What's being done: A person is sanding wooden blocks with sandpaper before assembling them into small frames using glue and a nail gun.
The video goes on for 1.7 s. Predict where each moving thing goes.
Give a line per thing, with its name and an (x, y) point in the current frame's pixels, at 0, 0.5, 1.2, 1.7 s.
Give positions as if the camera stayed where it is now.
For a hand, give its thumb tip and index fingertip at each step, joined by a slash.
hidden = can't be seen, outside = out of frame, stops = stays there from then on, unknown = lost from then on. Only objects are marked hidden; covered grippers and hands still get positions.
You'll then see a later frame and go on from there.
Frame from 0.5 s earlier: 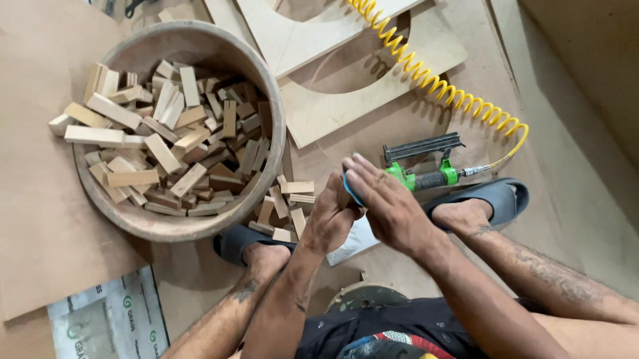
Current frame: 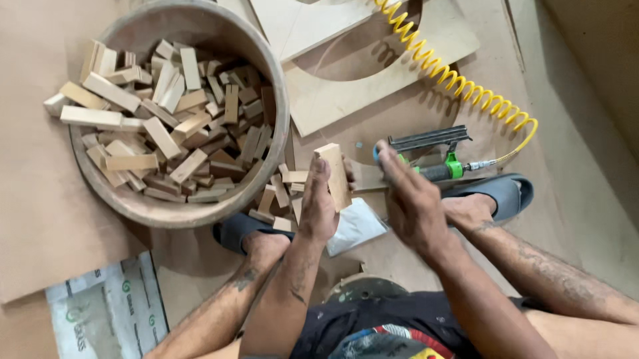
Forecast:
small wooden block: (334, 176) (315, 189) (326, 194) (326, 189)
blue sandpaper piece: (377, 154) (337, 203) (349, 216) (346, 206)
left hand: (323, 168)/(342, 165) (305, 170)/(299, 166) (313, 169)/(313, 163) (309, 167)/(306, 160)
right hand: (392, 197)/(377, 162) (349, 219)/(332, 196) (356, 225)/(336, 212) (360, 227)/(342, 211)

